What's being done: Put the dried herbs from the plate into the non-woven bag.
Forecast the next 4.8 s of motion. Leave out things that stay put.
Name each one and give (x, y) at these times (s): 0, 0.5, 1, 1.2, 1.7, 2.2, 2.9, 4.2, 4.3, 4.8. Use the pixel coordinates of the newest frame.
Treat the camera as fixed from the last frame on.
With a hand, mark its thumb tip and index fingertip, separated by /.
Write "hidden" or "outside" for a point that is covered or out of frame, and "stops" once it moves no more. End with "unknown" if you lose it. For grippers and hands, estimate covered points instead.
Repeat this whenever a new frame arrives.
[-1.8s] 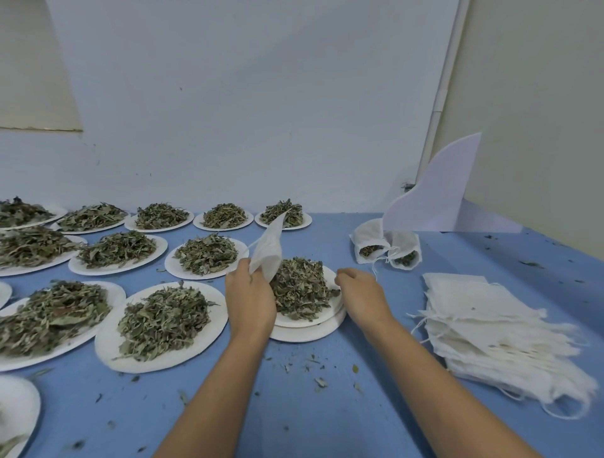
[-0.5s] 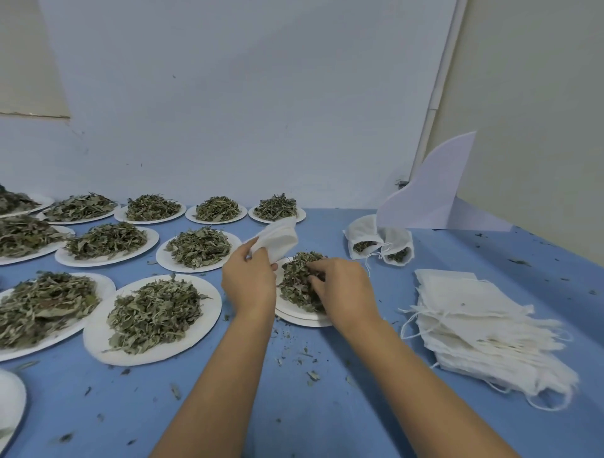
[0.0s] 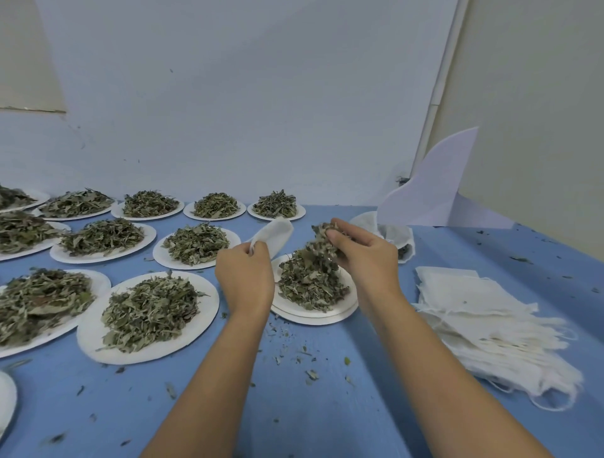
white non-woven drawstring bag: (273, 235) (287, 231) (286, 235) (268, 238) (262, 230) (293, 222) (317, 219) (303, 236) (303, 238) (307, 224)
portion of dried green herbs: (314, 268) (310, 269) (327, 273) (319, 275) (314, 275) (315, 270) (319, 268) (319, 276) stops
left hand: (252, 247)/(263, 272) (282, 235)/(280, 233) (333, 258)/(331, 238) (319, 246)/(314, 238) (314, 242)/(303, 237) (308, 231)/(297, 228) (296, 234)/(298, 226) (317, 246)/(314, 228) (312, 240)/(304, 226) (301, 239)/(306, 229)
right hand: (326, 232)/(331, 219) (304, 242)/(303, 230) (331, 239)/(330, 227) (317, 239)/(303, 229) (316, 242)/(305, 227) (314, 232)/(311, 223) (320, 232)/(327, 229) (306, 232)/(313, 228) (318, 215)/(315, 216) (315, 240)/(319, 230)

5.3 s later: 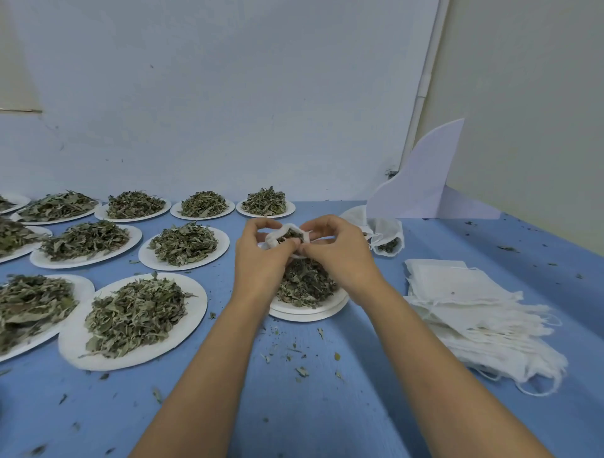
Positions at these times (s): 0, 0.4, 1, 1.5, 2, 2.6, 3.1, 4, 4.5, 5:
white non-woven drawstring bag: (286, 235) (272, 234) (270, 226) (262, 226) (269, 228) (259, 223) (270, 235) (264, 227) (280, 229) (269, 229)
portion of dried green herbs: (305, 281) (305, 281) (305, 281) (291, 278) (302, 268) (304, 267) (301, 272) (308, 276) (303, 271) (314, 274)
left hand: (297, 237)/(283, 224) (275, 232)/(265, 230) (251, 222)/(251, 216) (239, 219)/(245, 214) (252, 225)/(253, 220) (291, 229)/(293, 226) (304, 237)/(289, 237) (316, 239)/(304, 229) (290, 233)/(280, 229) (313, 237)/(304, 226)
right hand: (298, 247)/(301, 232) (291, 243)/(288, 231) (305, 235)/(310, 216) (305, 266)/(291, 258) (313, 225)/(309, 214) (314, 235)/(302, 227) (307, 247)/(296, 218) (317, 242)/(305, 232) (300, 233)/(313, 215) (308, 222)/(315, 219)

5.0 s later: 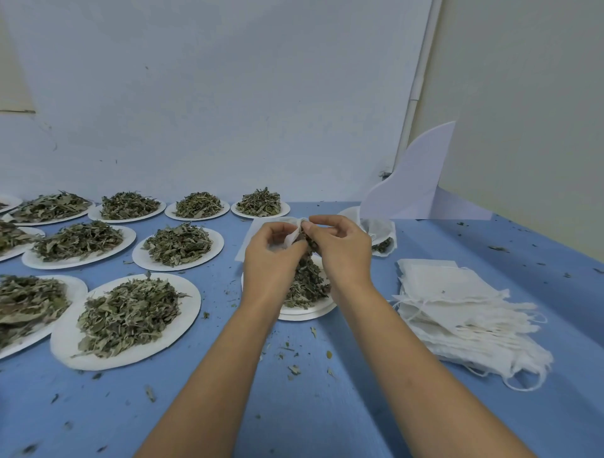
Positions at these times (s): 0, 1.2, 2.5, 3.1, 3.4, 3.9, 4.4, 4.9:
white non-woven drawstring bag: (262, 229) (258, 214) (255, 227) (271, 230) (273, 239) (260, 222) (248, 205) (253, 208)
portion of dried green herbs: (306, 273) (294, 274) (291, 281) (291, 281) (291, 281) (281, 277) (284, 278) (290, 277)
left hand: (306, 237)/(296, 226) (290, 239)/(276, 230) (254, 231)/(251, 226) (266, 230)/(263, 231) (261, 230)/(258, 229) (238, 216)/(238, 214) (227, 200)/(224, 202) (227, 202)/(226, 204)
right hand: (301, 222)/(308, 219) (287, 232)/(287, 228) (272, 234)/(271, 235) (278, 231)/(283, 234) (287, 224)/(290, 226) (267, 278)/(280, 247) (302, 259)/(295, 260) (291, 250)/(290, 245)

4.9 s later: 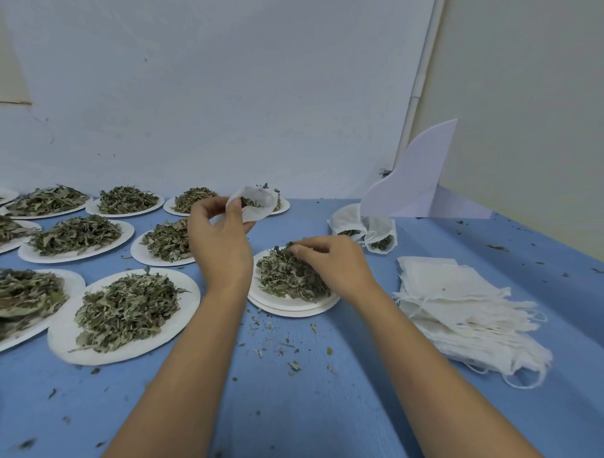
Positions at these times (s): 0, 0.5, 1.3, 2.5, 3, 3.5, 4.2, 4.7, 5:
white non-woven drawstring bag: (254, 203) (260, 210) (274, 230) (284, 252) (248, 252) (281, 235) (237, 227) (268, 220) (277, 217)
portion of dried green herbs: (291, 273) (288, 270) (314, 223) (304, 247) (307, 257) (298, 242) (296, 250) (301, 256) (303, 263)
left hand: (228, 196)/(226, 199) (236, 203)/(236, 205) (258, 217)/(259, 220) (296, 238)/(284, 235) (312, 233)/(299, 233) (301, 236)/(286, 232) (290, 230)/(282, 225) (303, 237)/(296, 232) (305, 237)/(296, 236)
right hand: (291, 246)/(291, 241) (294, 289)/(296, 248) (298, 224)/(309, 215) (309, 255)/(289, 230) (319, 257)/(299, 234) (304, 249)/(293, 224) (296, 232)/(293, 222) (301, 238)/(303, 230) (303, 235)/(304, 230)

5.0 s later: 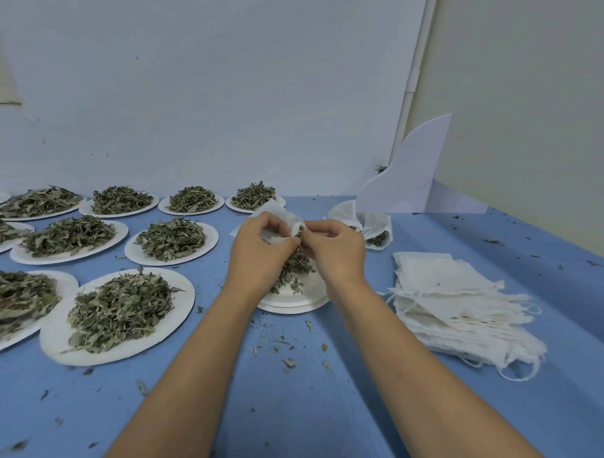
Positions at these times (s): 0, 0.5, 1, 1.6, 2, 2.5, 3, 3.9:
white non-woven drawstring bag: (270, 214) (263, 213) (272, 224) (267, 221) (272, 222) (267, 223) (264, 220) (252, 209)
portion of dried green herbs: (296, 260) (293, 258) (289, 252) (279, 254) (283, 253) (283, 256) (280, 254) (297, 260)
left hand: (298, 234)/(289, 233) (282, 226)/(277, 225) (283, 225)/(280, 203) (273, 218)/(266, 210) (270, 220)/(266, 215) (263, 221)/(254, 220) (260, 216)/(253, 215) (295, 224)/(296, 211)
right hand: (297, 232)/(298, 227) (282, 225)/(282, 216) (293, 232)/(290, 217) (279, 227)/(285, 211) (289, 229)/(295, 207) (303, 223)/(293, 212) (279, 237)/(279, 224) (296, 228)/(296, 223)

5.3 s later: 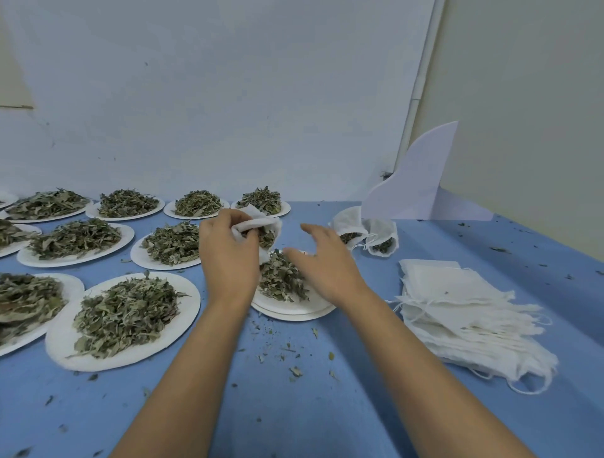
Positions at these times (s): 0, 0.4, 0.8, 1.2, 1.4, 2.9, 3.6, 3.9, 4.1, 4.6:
white non-woven drawstring bag: (258, 228) (252, 227) (255, 229) (251, 219) (252, 214) (240, 235) (235, 239) (224, 256) (222, 256) (239, 244)
portion of dried green herbs: (282, 278) (275, 275) (281, 279) (285, 279) (285, 275) (306, 274) (302, 278) (297, 277) (295, 280) (303, 272)
left hand: (253, 223)/(250, 217) (246, 221)/(240, 214) (249, 224)/(243, 219) (243, 211)/(236, 207) (246, 208)/(238, 204) (297, 245)/(300, 249) (307, 262)/(300, 246) (295, 257)/(285, 244) (289, 260)/(287, 247) (309, 250)/(297, 243)
right hand: (285, 248)/(298, 221) (257, 281)/(267, 256) (263, 263)/(276, 243) (286, 272)/(285, 266) (293, 261)/(287, 254) (309, 256)/(311, 254) (298, 255)/(302, 252) (299, 248)/(288, 254) (296, 247)/(286, 236) (313, 242)/(309, 226)

